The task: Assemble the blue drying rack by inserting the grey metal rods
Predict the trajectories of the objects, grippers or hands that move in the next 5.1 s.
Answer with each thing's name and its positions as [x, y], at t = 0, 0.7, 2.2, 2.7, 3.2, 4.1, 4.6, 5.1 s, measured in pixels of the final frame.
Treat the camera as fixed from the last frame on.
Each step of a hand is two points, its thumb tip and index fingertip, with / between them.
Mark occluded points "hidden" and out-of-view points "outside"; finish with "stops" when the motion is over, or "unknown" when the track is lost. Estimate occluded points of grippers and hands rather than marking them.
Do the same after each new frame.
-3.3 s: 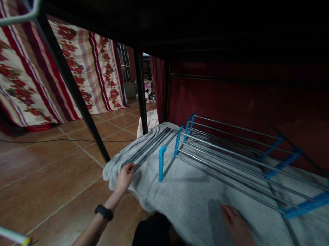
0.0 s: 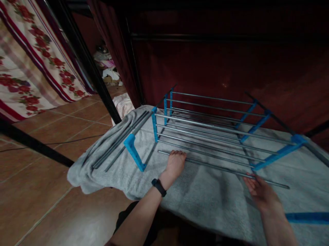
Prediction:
grey metal rod: [218, 167] [192, 159] [206, 159] [207, 159] [205, 158] [206, 157] [209, 159] [208, 160]
left hand: [182, 159]/[185, 160] [181, 158]/[182, 159] [173, 149]/[175, 149] [160, 139]/[154, 136] [160, 135]/[161, 136] [171, 136]/[171, 138] [180, 140]/[178, 139] [176, 138]/[175, 138]
right hand: [254, 178]/[255, 176] [254, 168]/[256, 168] [267, 178]/[271, 179] unknown

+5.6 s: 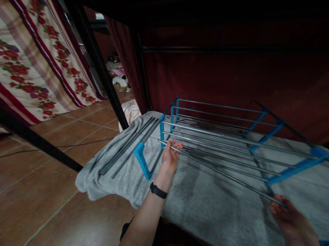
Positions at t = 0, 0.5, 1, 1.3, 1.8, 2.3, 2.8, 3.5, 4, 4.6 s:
grey metal rod: [212, 167] [208, 165] [203, 161] [203, 163] [202, 166] [212, 172] [204, 155] [240, 123] [227, 147] [213, 159]
left hand: [169, 140]/[175, 142] [154, 141]/[161, 139] [160, 143]/[166, 141] [171, 146]/[174, 145] [189, 156]/[190, 154] [203, 163]/[201, 160] [217, 161]/[214, 158] [215, 164]/[215, 161] [197, 162]/[190, 167] [187, 163]/[182, 167]
right hand: [282, 207]/[282, 200] [277, 201]/[277, 196] [280, 195]/[284, 199] [280, 200]/[288, 199] [281, 210]/[290, 211] [274, 218]/[279, 214] [256, 202]/[257, 200] [223, 182]/[212, 183] [244, 182]/[236, 180] [261, 182]/[255, 178]

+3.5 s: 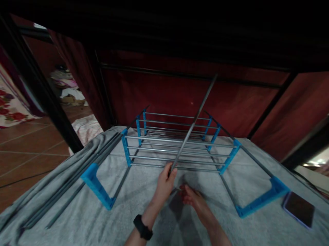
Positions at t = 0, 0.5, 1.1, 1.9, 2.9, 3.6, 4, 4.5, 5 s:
grey metal rod: [191, 130] [187, 152] [179, 165] [179, 178] [179, 178] [181, 177] [180, 174] [188, 176] [203, 180]
left hand: [177, 169]/[178, 166] [164, 171]/[158, 178] [155, 176]/[151, 181] [154, 182]/[152, 185] [150, 179]/[151, 179] [141, 178]/[140, 179] [139, 174]/[139, 174] [141, 166]/[139, 164] [152, 177]/[153, 173]
right hand: [187, 184]/[181, 189] [202, 179]/[199, 179] [212, 175]/[209, 173] [227, 175]/[228, 174] [228, 176]/[230, 180] [227, 178]/[231, 181] [227, 175]/[230, 178] [229, 181]/[231, 179] [229, 184]/[229, 181]

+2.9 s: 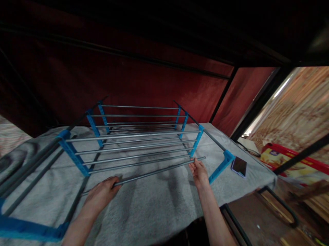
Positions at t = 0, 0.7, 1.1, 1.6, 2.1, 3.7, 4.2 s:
grey metal rod: [152, 174] [154, 171] [152, 169] [160, 168] [175, 168] [173, 171] [170, 174]
left hand: [117, 185]/[120, 184] [104, 188]/[103, 189] [101, 184]/[101, 184] [102, 174]/[97, 173] [118, 182]/[120, 177] [132, 183]/[136, 180] [139, 184]/[142, 181]
right hand: [195, 159]/[196, 162] [195, 160]/[197, 162] [194, 158]/[197, 160] [197, 162]/[197, 161] [196, 165]/[197, 162] [196, 169]/[195, 162] unknown

